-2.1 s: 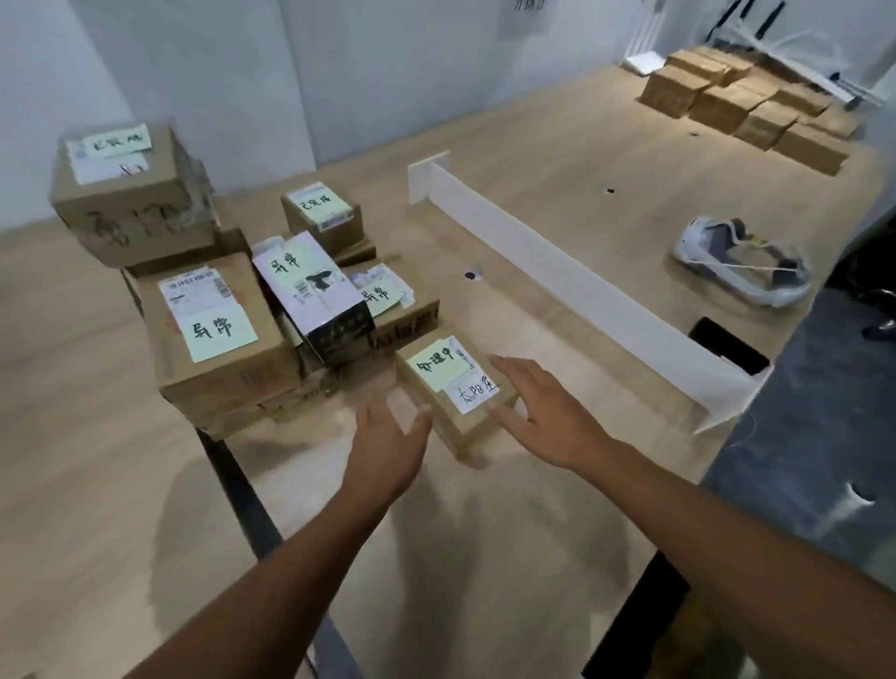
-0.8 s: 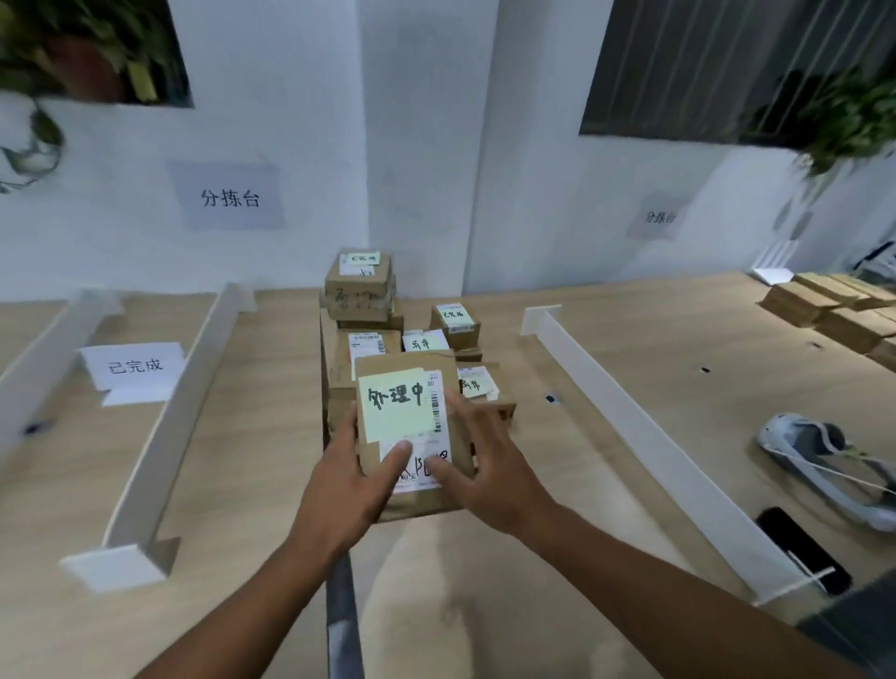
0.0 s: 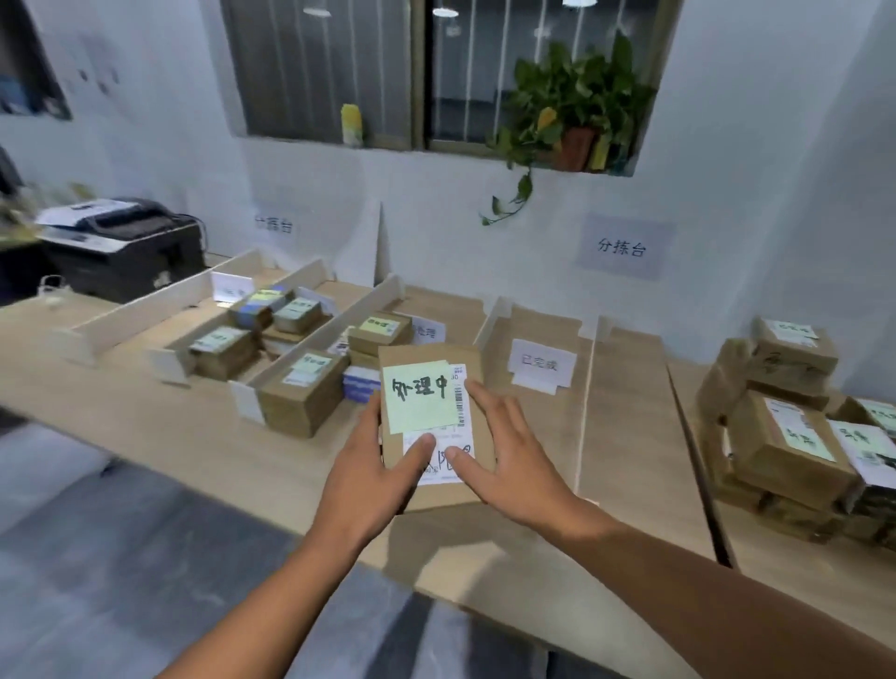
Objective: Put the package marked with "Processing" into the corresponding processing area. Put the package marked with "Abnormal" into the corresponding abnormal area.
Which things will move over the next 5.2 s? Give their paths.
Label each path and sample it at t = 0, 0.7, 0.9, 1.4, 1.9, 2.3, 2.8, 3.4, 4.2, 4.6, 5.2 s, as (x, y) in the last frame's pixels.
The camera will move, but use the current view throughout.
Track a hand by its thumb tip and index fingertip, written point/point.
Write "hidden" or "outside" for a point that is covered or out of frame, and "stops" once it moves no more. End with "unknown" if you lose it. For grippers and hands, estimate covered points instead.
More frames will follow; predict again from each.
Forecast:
brown box with green Processing note: (434, 424) (167, 334) (137, 322) (178, 315) (233, 336) (240, 333) (251, 358) stops
left hand: (430, 437)/(404, 384) (162, 335)/(137, 308) (130, 321)/(104, 297) (168, 312)/(169, 297) (228, 326)/(233, 317) (232, 321)/(240, 314) (241, 353)/(246, 342) (282, 316)/(302, 306) (627, 417)/(650, 385) (758, 419)/(745, 387) (791, 426)/(767, 413)
right hand: (448, 448)/(467, 375) (182, 347)/(193, 304) (147, 335)/(156, 295) (173, 320)/(200, 295) (229, 329)/(257, 319) (236, 330)/(261, 319) (242, 357)/(268, 349) (289, 327)/(319, 316) (673, 495)/(755, 486) (816, 459)/(872, 448) (822, 443)/(840, 436)

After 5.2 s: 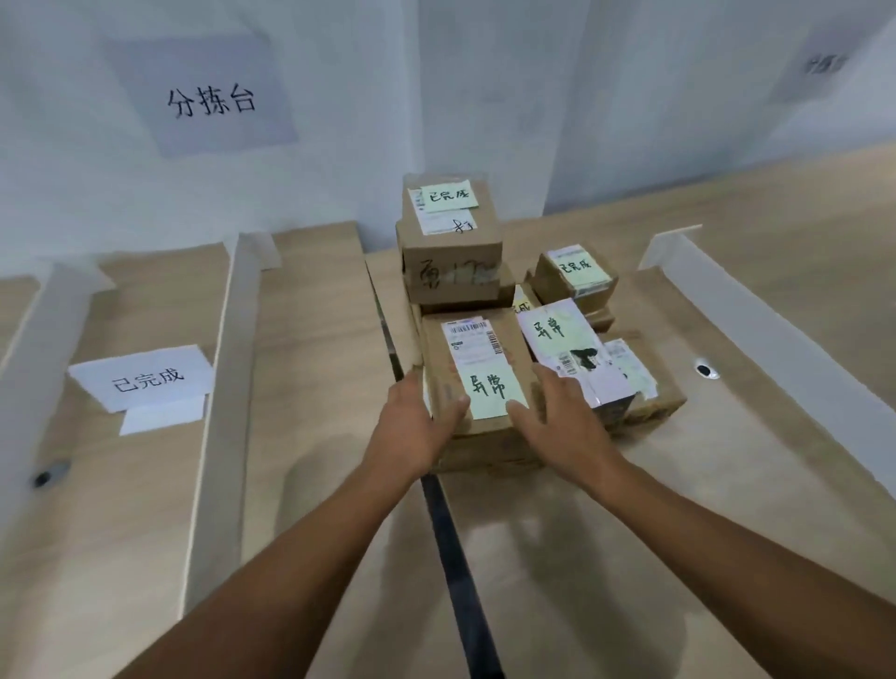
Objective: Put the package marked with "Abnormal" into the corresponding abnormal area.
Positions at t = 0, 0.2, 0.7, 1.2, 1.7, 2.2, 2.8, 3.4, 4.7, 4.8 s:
large brown box with green Abnormal note: (476, 371) (476, 372) (476, 390) (237, 579) hidden hidden hidden hidden outside outside
left hand: (466, 396)/(441, 371) (471, 396)/(451, 378) (469, 421)/(446, 396) outside/(116, 591) unknown
right hand: (509, 401)/(529, 365) (501, 402)/(519, 368) (501, 422)/(525, 381) (261, 644)/(304, 495) unknown

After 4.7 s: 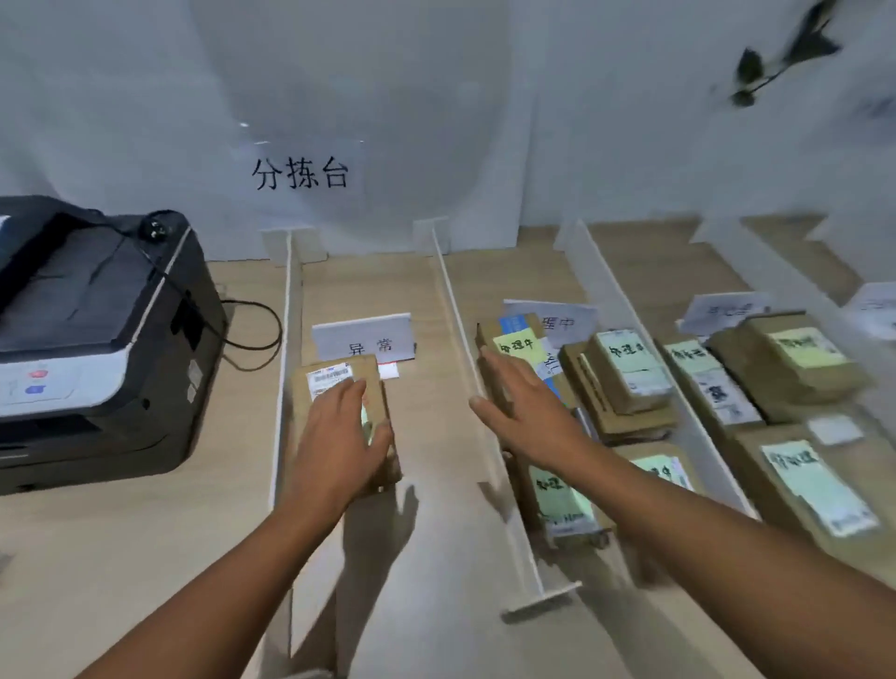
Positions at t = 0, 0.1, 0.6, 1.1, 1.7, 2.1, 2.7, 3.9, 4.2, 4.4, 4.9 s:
left hand: (382, 420)/(361, 382) (451, 416)/(421, 374) outside outside outside outside outside outside outside outside unknown
right hand: (475, 396)/(486, 344) (565, 416)/(579, 356) outside outside outside outside outside outside outside outside outside

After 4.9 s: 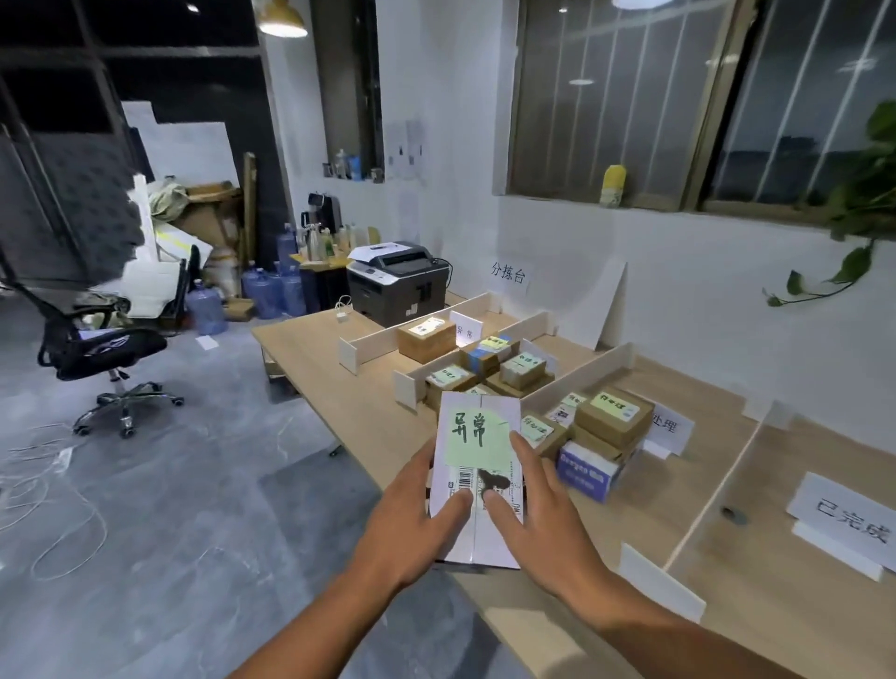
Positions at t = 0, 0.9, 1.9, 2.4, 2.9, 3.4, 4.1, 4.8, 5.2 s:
white box with green Abnormal note: (477, 476) (346, 323) (388, 345) (384, 352) stops
left hand: (467, 485)/(457, 430) (338, 318)/(337, 300) (385, 338)/(392, 334) (392, 328)/(401, 321) (441, 324)/(474, 315) (538, 456)/(610, 452) outside outside outside
right hand: (489, 489)/(515, 429) (349, 324)/(366, 307) (384, 341)/(403, 339) (398, 327)/(419, 325) (437, 339)/(465, 327) (504, 497)/(577, 520) unknown

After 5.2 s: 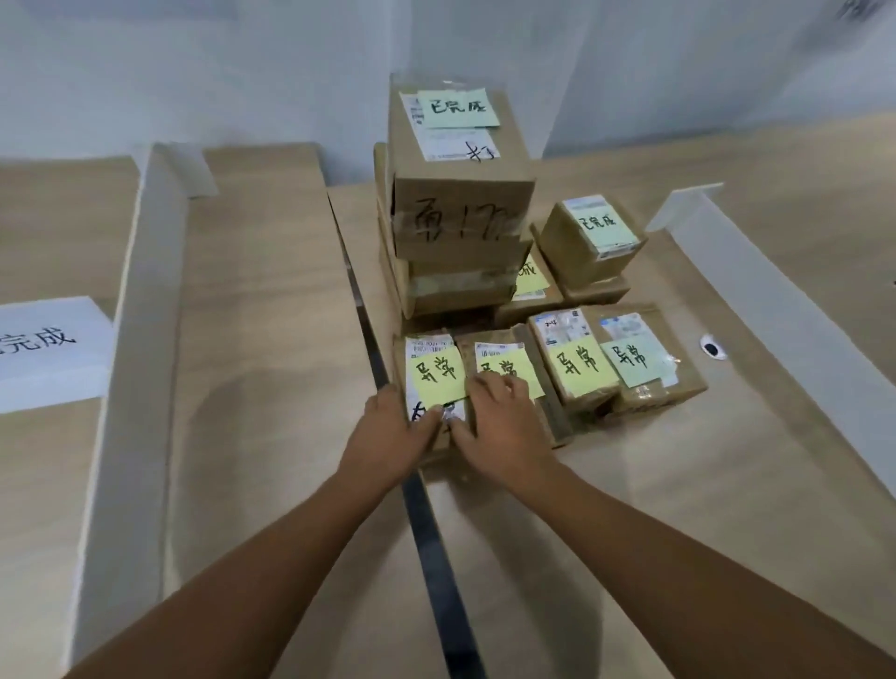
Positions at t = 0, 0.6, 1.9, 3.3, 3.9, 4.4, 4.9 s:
small brown box with yellow Abnormal note: (433, 385) (403, 392) hidden hidden hidden outside hidden
left hand: (439, 406)/(410, 392) (412, 418)/(379, 392) unknown
right hand: (450, 414)/(468, 375) (423, 428)/(437, 367) unknown

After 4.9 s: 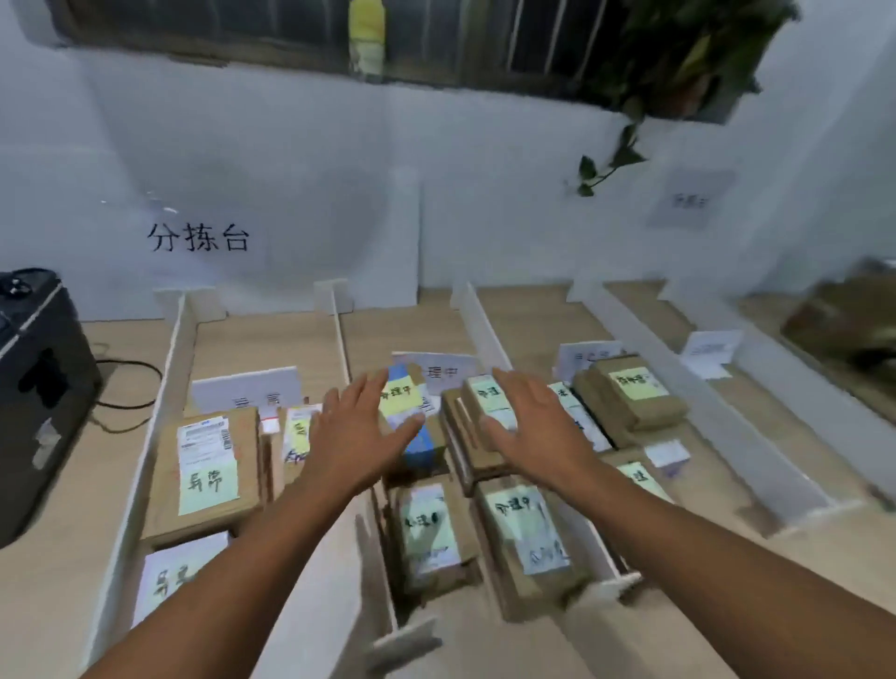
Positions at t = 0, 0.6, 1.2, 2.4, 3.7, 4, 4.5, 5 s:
left hand: (418, 413)/(384, 367) outside outside outside outside outside outside outside
right hand: (484, 413)/(495, 368) outside outside outside outside outside outside outside

